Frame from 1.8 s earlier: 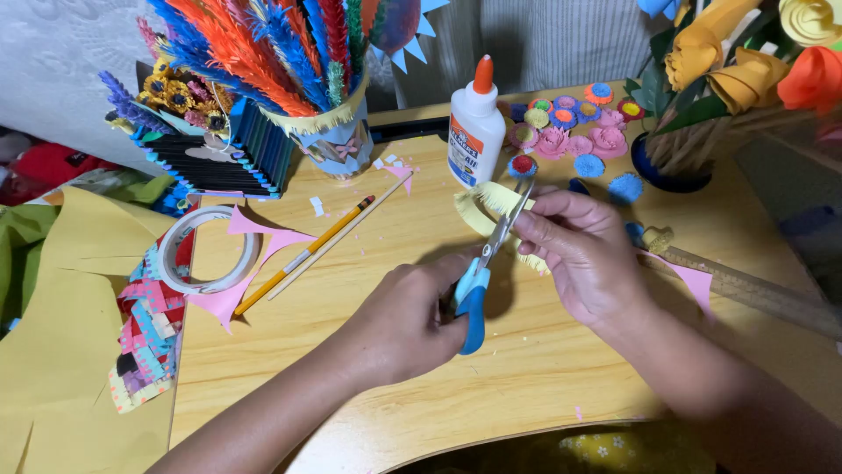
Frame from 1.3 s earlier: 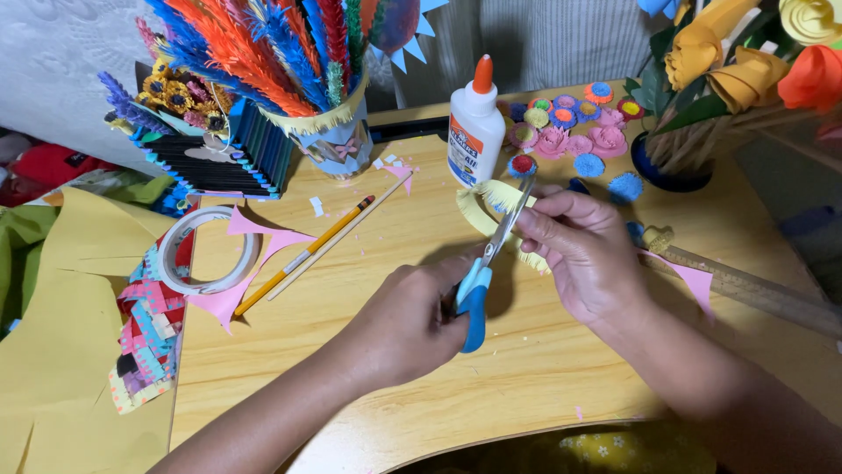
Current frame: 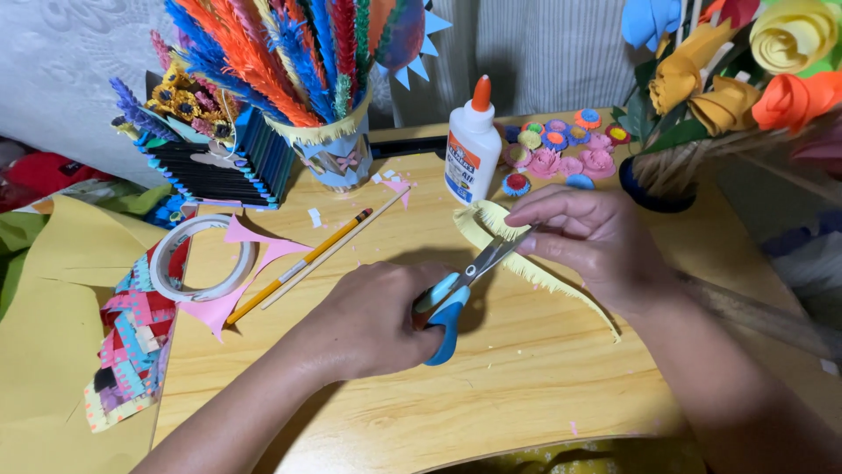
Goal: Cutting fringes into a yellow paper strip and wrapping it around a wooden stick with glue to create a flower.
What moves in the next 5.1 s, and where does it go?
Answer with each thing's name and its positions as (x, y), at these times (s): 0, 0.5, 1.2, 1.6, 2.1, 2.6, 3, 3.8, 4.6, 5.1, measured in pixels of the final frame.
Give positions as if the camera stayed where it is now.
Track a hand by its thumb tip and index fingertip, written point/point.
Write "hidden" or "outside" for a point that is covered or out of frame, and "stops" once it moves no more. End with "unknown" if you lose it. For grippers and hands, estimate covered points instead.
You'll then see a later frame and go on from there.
left hand: (431, 328)/(458, 295) (436, 327)/(447, 318) (435, 325)/(449, 320) (432, 326)/(441, 322) (435, 328)/(445, 319) (431, 324)/(447, 318) (434, 326)/(445, 320) (432, 324)/(448, 319) (435, 330)/(447, 321) (433, 329)/(440, 322)

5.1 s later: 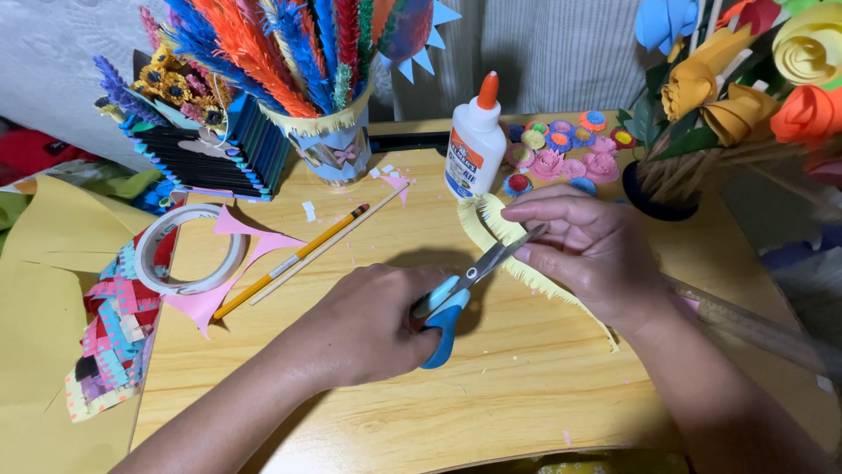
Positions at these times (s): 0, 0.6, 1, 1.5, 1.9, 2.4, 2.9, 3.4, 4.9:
left hand: (429, 333)/(437, 326) (426, 328)/(445, 322) (429, 333)/(446, 321) (425, 330)/(435, 323) (427, 333)/(441, 321) (427, 334)/(456, 314) (422, 330)/(446, 319) (428, 335)/(455, 314) (421, 333)/(441, 314)

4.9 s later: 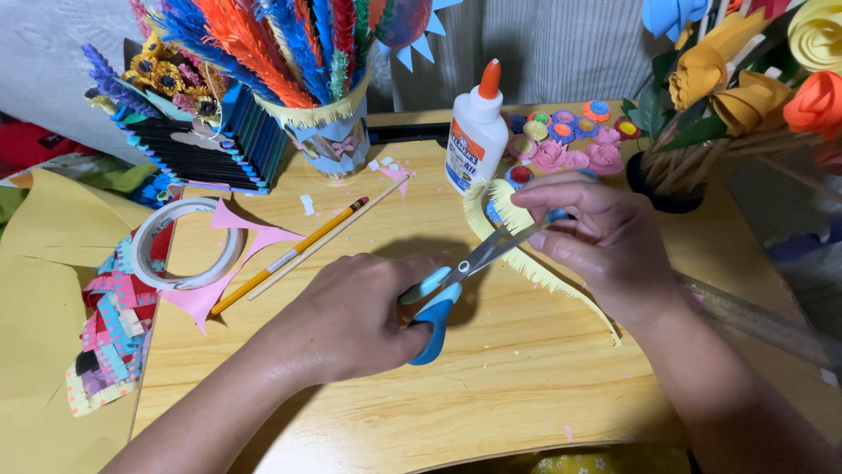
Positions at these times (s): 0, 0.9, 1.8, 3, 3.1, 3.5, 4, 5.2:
blue-handled scissors: (455, 275) (414, 306) (410, 322) stops
fringed yellow paper strip: (478, 221) (500, 225) (458, 250) (415, 287) (413, 288) (412, 289) (415, 301) (415, 301)
thin wooden stick: (329, 237) (329, 237) (329, 237) (348, 223) (348, 224) (360, 220) (437, 257) (469, 286)
small pink paper triangle: (399, 178) (399, 178) (399, 178) (399, 178) (399, 178) (421, 156) (509, 194) (417, 222)
left hand: (421, 328)/(441, 309) (373, 343)/(361, 313) (456, 283)/(475, 255) (340, 227)/(337, 218) (336, 225)/(331, 217) (349, 227)/(337, 224) (406, 272)/(398, 272) (465, 290)/(474, 292)
right hand: (526, 238)/(518, 205) (539, 222)/(541, 189) (503, 249)/(505, 241) (517, 233)/(517, 227) (518, 236)/(518, 228) (529, 224)/(525, 202) (515, 225)/(511, 220) (503, 231)/(480, 213)

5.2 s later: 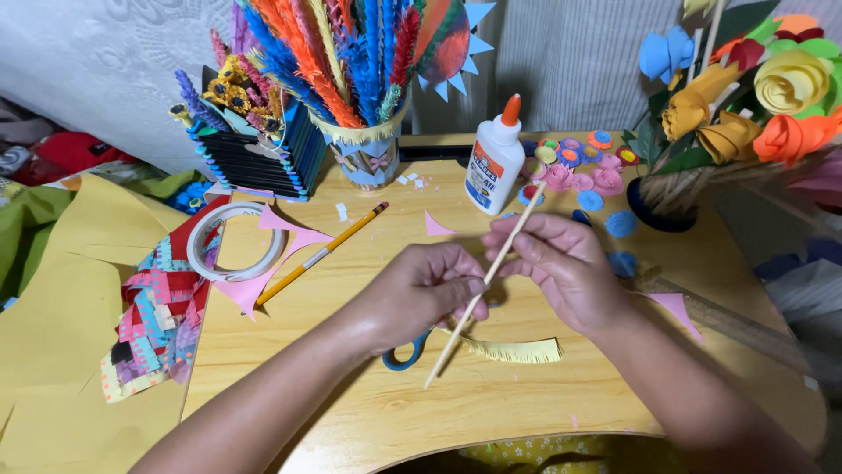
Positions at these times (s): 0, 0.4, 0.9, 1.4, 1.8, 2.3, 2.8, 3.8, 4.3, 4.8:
thin wooden stick: (485, 283) (549, 268) (574, 278) (627, 231) (574, 275) (566, 291) (573, 305) (577, 311) (580, 314) (583, 318)
white glue bottle with orange tip: (495, 165) (495, 165) (494, 147) (488, 126) (443, 24) (476, 89) (489, 101) (498, 103) stops
left hand: (481, 288)/(488, 291) (465, 208)/(469, 189) (497, 185)/(527, 172) (508, 170)/(479, 122) (500, 62)/(468, 29) (517, 83)/(485, 62) (517, 87)/(489, 82) (532, 102)/(507, 84) (538, 107)/(513, 90) (542, 113)/(525, 96)
right hand: (515, 238)/(495, 223) (556, 215)/(543, 209) (555, 234)/(556, 225) (624, 177)/(614, 173) (553, 234)/(537, 214) (540, 249)/(526, 227) (544, 253)/(521, 230) stops

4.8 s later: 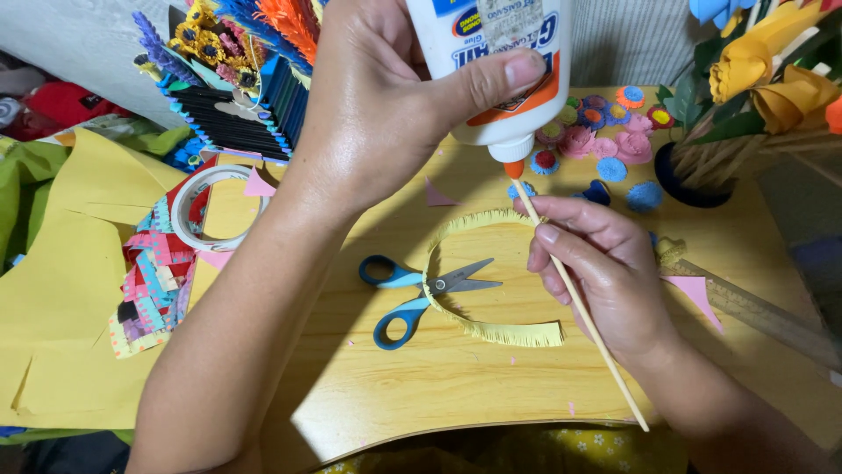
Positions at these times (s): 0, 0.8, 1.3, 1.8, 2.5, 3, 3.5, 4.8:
thin wooden stick: (580, 304) (581, 307) (591, 306) (590, 304) (588, 292) (603, 270) (588, 246) (585, 244)
white glue bottle with orange tip: (495, 50) (493, 56) (502, 53) (507, 50) (494, 25) (605, 82) (507, 58) (477, 80)
left hand: (539, 64)/(519, 40) (541, 66)/(515, 49) (555, 81)/(529, 63) (559, 83)/(527, 56) (547, 75)/(517, 3) (566, 114)/(589, 28) (517, 139)/(532, 96) (492, 129)/(474, 108)
right hand: (542, 232)/(522, 206) (540, 232)/(524, 204) (545, 227)/(523, 203) (546, 223)/(521, 199) (552, 211)/(527, 190) (581, 183)/(566, 165) (572, 169)/(562, 155) (563, 171)/(566, 168)

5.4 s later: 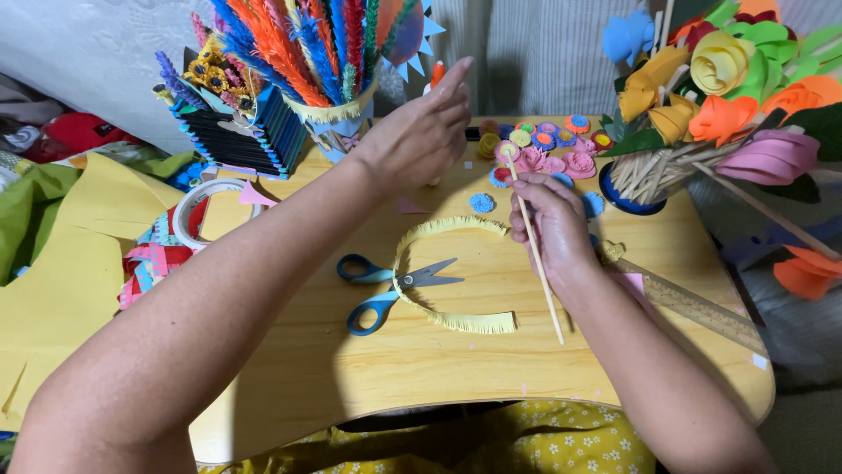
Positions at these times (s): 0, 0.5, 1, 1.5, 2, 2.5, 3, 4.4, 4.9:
blue-handled scissors: (397, 283) (397, 283) (397, 283) (387, 297) (326, 259) stops
fringed yellow paper strip: (396, 270) (396, 270) (396, 270) (398, 270) (418, 250) (437, 276) (437, 276) (468, 222) (487, 225)
thin wooden stick: (534, 246) (535, 249) (536, 248) (526, 248) (491, 270) (464, 280) (412, 249) (366, 216) (371, 230)
white glue bottle with orange tip: (438, 112) (434, 132) stops
left hand: (449, 139)/(441, 128) (425, 217)/(410, 228) (434, 261)/(422, 259) (375, 313)/(371, 278) (389, 244)/(390, 226) (436, 253)/(434, 240) (422, 255)/(422, 247) (405, 256)/(397, 214) (404, 239)/(418, 213)
right hand: (514, 184)/(516, 183) (514, 186)/(509, 182) (517, 185)/(514, 179) (510, 186)/(506, 180) (483, 206)/(479, 196) (472, 222)/(472, 213) (472, 217)/(475, 204) (469, 207)/(480, 221) (532, 214)/(536, 232)

